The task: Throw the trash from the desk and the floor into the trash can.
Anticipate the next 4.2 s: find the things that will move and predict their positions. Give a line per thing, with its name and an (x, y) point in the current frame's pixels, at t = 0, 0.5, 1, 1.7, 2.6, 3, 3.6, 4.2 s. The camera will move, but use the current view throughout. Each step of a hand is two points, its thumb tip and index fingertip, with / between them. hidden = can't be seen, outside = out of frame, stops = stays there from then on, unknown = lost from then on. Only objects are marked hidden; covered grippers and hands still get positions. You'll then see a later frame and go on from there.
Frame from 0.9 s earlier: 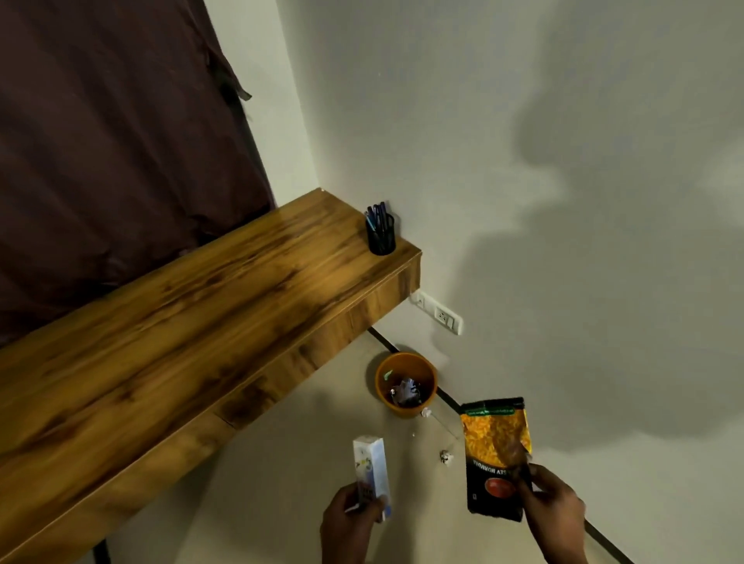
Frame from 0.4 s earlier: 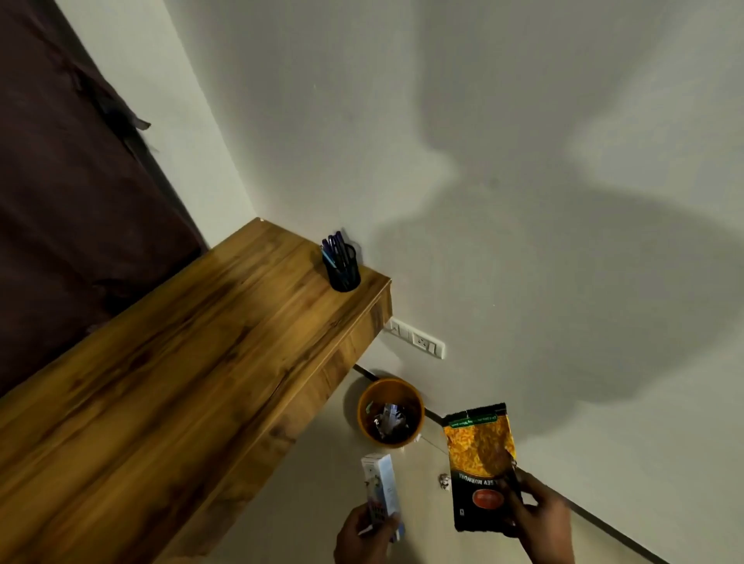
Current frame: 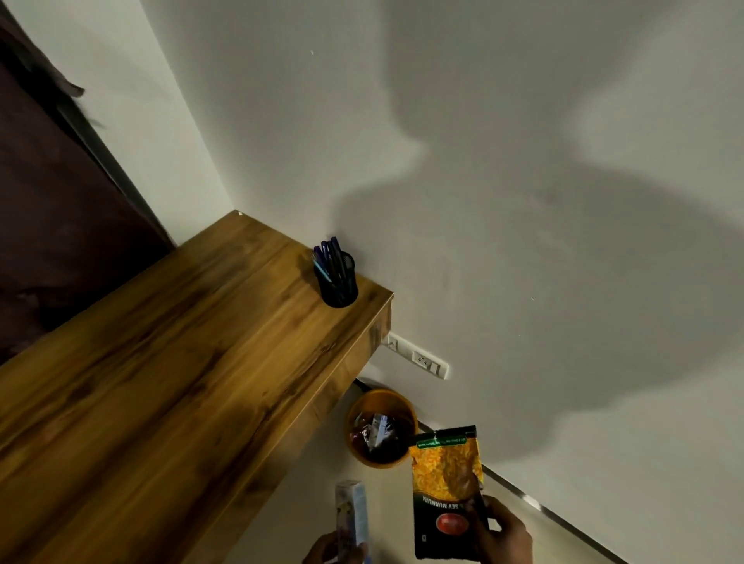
small white and blue carton: (352, 520) (365, 466) (367, 447) stops
orange and black snack packet: (449, 494) (418, 454) (393, 438) (384, 433) stops
white crumpled paper ball: (410, 453) (410, 453) (410, 453) (410, 453) (410, 453) (417, 466) (416, 506) (380, 452)
dark-printed crumpled paper ball: (436, 499) (436, 499) (436, 499) (436, 499) (437, 500) (439, 502) (450, 514) (409, 453)
left hand: (377, 555)/(355, 552) (382, 469)/(373, 470) (381, 453)/(375, 455) (384, 486)/(383, 474) (419, 478)/(419, 444) (408, 477)/(406, 459) (417, 520)/(421, 510) (388, 459)/(381, 450)
right hand: (460, 511)/(461, 509) (433, 456)/(431, 453) (406, 444)/(409, 440) (431, 471)/(435, 474) (436, 510)/(439, 485) (438, 510)/(437, 497) (446, 523)/(446, 508) (402, 464)/(407, 445)

